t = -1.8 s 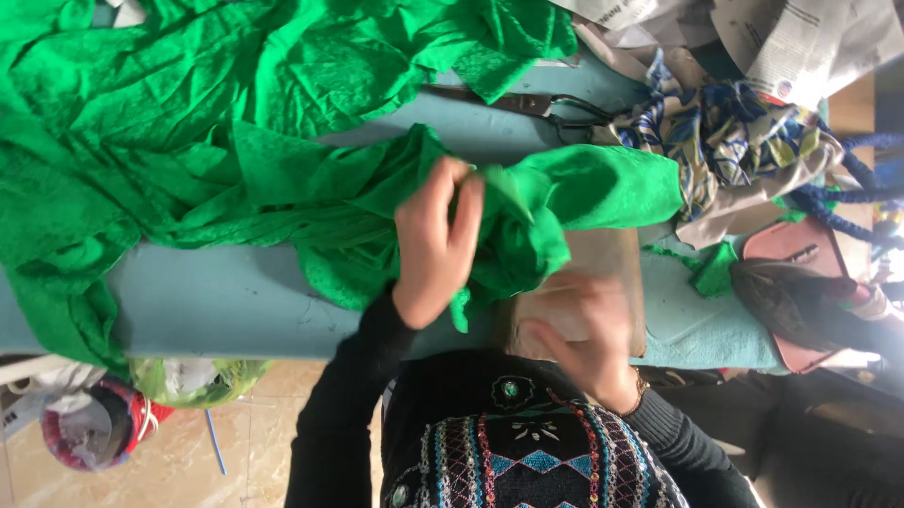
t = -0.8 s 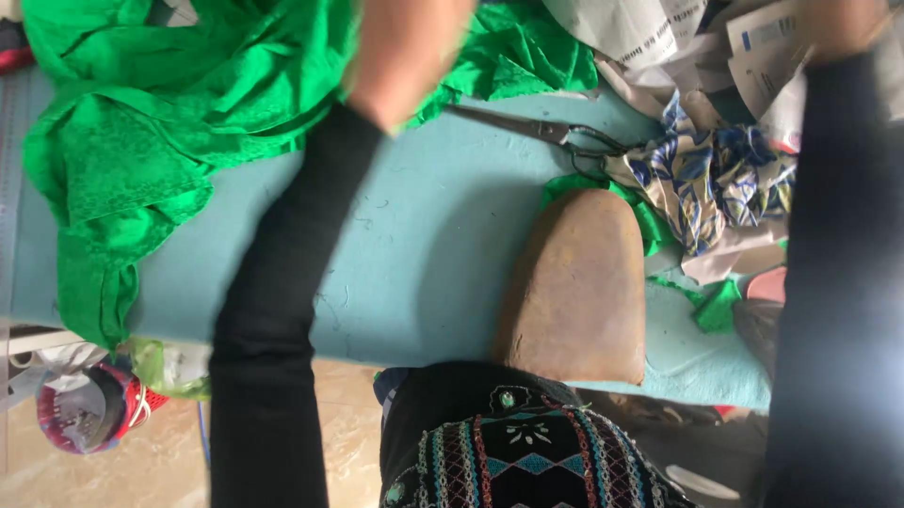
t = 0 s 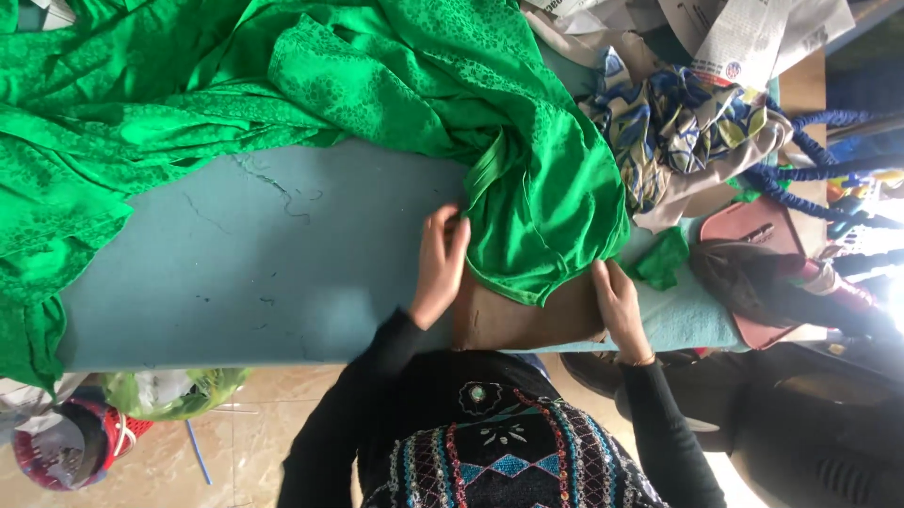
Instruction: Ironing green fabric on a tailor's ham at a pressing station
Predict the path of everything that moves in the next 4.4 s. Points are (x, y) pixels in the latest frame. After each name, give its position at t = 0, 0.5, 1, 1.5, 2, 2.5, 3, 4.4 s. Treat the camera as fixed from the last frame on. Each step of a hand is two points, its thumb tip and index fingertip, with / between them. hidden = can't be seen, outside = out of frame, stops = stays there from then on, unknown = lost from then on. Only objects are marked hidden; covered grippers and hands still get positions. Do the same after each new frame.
green patterned garment: (452, 127) (444, 136) (401, 147) (374, 142) (390, 151) (401, 174) (397, 179) (393, 175)
brown tailor's ham: (534, 282) (530, 273) (503, 273) (484, 248) (480, 250) (477, 267) stops
left hand: (469, 227)/(467, 210) (464, 204)/(460, 177) (462, 241)/(418, 169) (581, 197)/(590, 197) (466, 231)/(427, 172) (463, 240)/(427, 182) (515, 268)/(504, 218) (504, 245)/(501, 198)
right hand: (595, 263)/(595, 259) (583, 299)/(573, 267) (563, 254)/(546, 209) (524, 204)/(513, 156) (556, 207)/(559, 189) (539, 278)/(551, 246) (515, 231)/(539, 179) (514, 263)/(520, 210)

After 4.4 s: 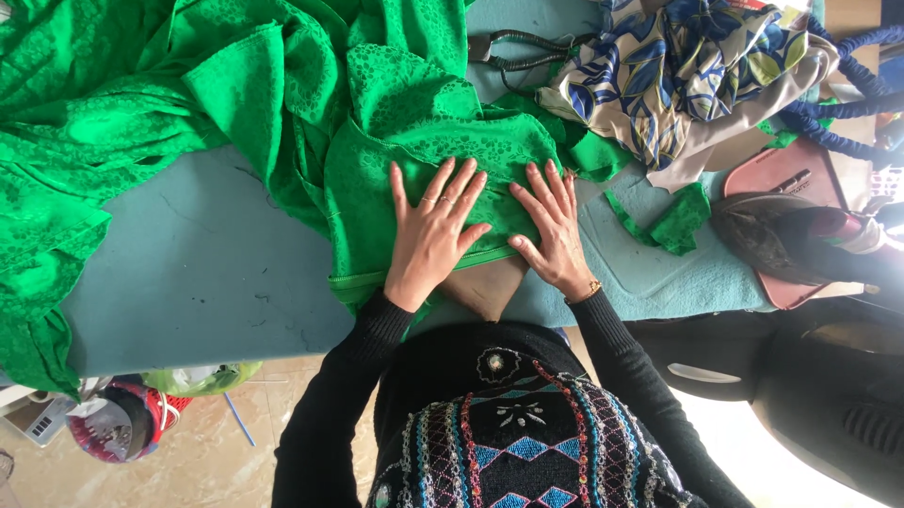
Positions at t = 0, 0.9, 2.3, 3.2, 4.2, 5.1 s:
steam iron with red handle: (798, 243) (797, 238) (550, 213) (557, 217) (511, 202) (595, 249)
left hand: (496, 225)/(489, 173) (534, 235)/(518, 184) (434, 191)/(413, 158) (423, 198)/(413, 156) (357, 176)/(368, 150) (423, 234)/(398, 185)
right hand: (508, 244)/(513, 183) (822, 248)/(853, 217) (552, 211)/(588, 184) (557, 213)/(585, 176) (501, 187)/(538, 153) (598, 250)/(636, 218)

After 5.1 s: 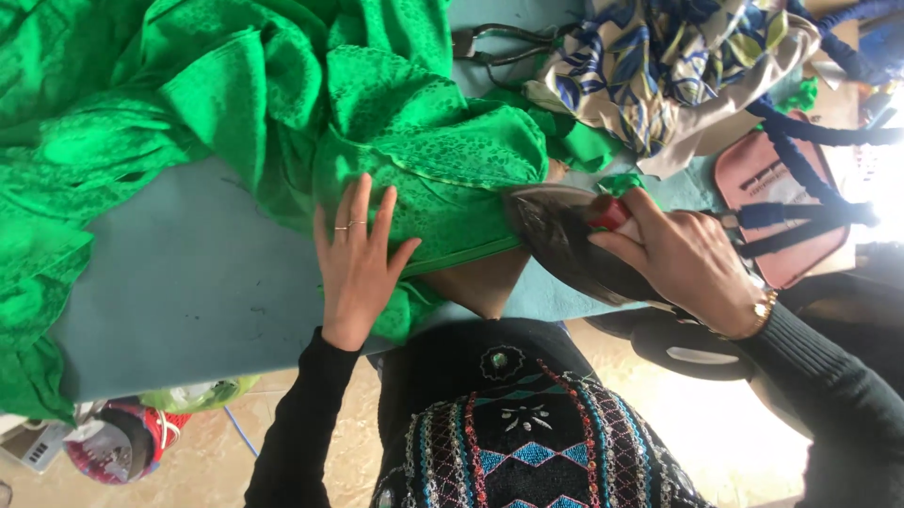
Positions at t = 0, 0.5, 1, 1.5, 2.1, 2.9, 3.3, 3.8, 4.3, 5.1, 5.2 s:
green patterned garment: (353, 148) (353, 148) (353, 148) (353, 148) (353, 148) (353, 148) (353, 148) (354, 145) (355, 147) (338, 155) (335, 156)
brown tailor's ham: (466, 243) (466, 243) (466, 243) (466, 243) (466, 243) (466, 243) (466, 243) (466, 243) (466, 243) (461, 265) (462, 268)
steam iron with red handle: (593, 243) (494, 215) (557, 242) (489, 201) (526, 220) (606, 237) (647, 276) (807, 218) stops
left hand: (418, 236)/(390, 188) (394, 257)/(357, 205) (387, 258)/(356, 204) (384, 251)/(352, 202) (396, 251)/(373, 203) (446, 290)/(430, 246) (475, 281)/(459, 234) (387, 271)/(366, 230) (411, 221)/(407, 216) (471, 238)/(471, 227) (489, 244)/(488, 234)
right hand: (596, 243)/(631, 209) (482, 225)/(510, 188) (543, 236)/(573, 203) (474, 194)/(508, 162) (513, 220)/(541, 186) (601, 241)/(628, 212) (646, 267)/(660, 239) (848, 168)/(854, 189) (560, 180)/(562, 158) (539, 267)/(512, 260) (547, 265)/(514, 248)

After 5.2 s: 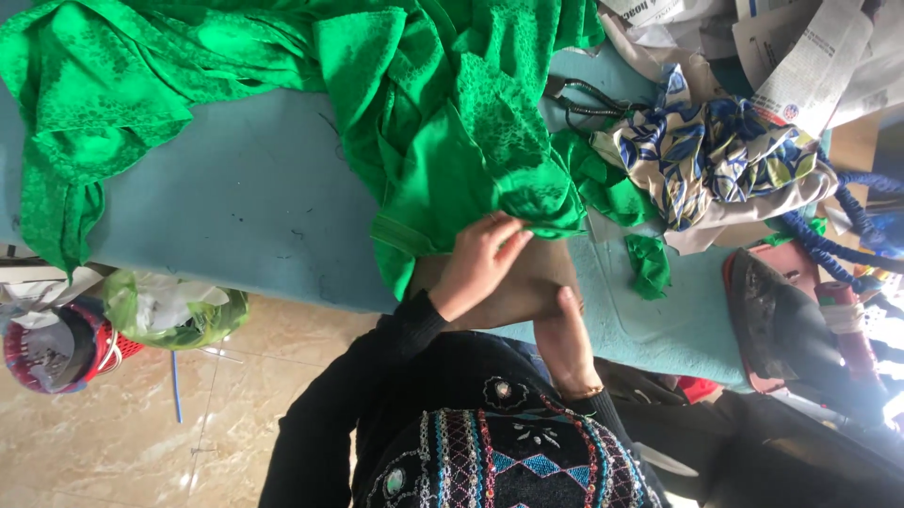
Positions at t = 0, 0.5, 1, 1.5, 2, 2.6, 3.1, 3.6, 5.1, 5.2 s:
green patterned garment: (424, 127) (444, 146) (464, 139) (455, 165) (464, 175) (457, 184) (461, 175) (467, 169) (454, 167) (454, 167)
brown tailor's ham: (497, 254) (509, 247) (568, 237) (570, 245) (578, 248) stops
left hand: (531, 236)/(532, 229) (609, 319)/(608, 315) (533, 227)/(480, 139) (496, 274)/(454, 239) (523, 298)/(536, 279) (467, 211)/(459, 205) (491, 161)/(500, 155) (524, 269)/(555, 220) (555, 284)/(568, 249) (555, 283)/(565, 251)
right hand: (570, 278)/(542, 260) (627, 240)/(582, 229) (671, 224)/(621, 212) (662, 222)/(666, 215) (688, 264)/(701, 262) (681, 230)/(669, 231) (688, 246)/(689, 252) (614, 242)/(638, 206) (615, 210)/(619, 178) (601, 212)/(605, 181)

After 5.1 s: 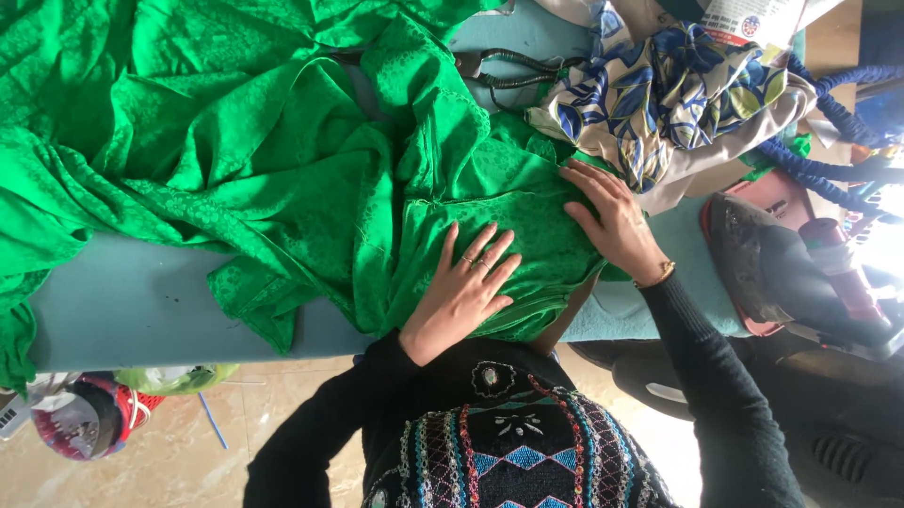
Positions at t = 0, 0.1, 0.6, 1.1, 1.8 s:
left hand: (514, 298)/(520, 259) (513, 298)/(517, 261) (510, 251)/(496, 201) (514, 256)/(493, 207) (518, 251)/(495, 203)
right hand: (562, 206)/(559, 169) (546, 213)/(544, 177) (525, 233)/(522, 208) (525, 244)/(524, 200) (581, 233)/(592, 207)

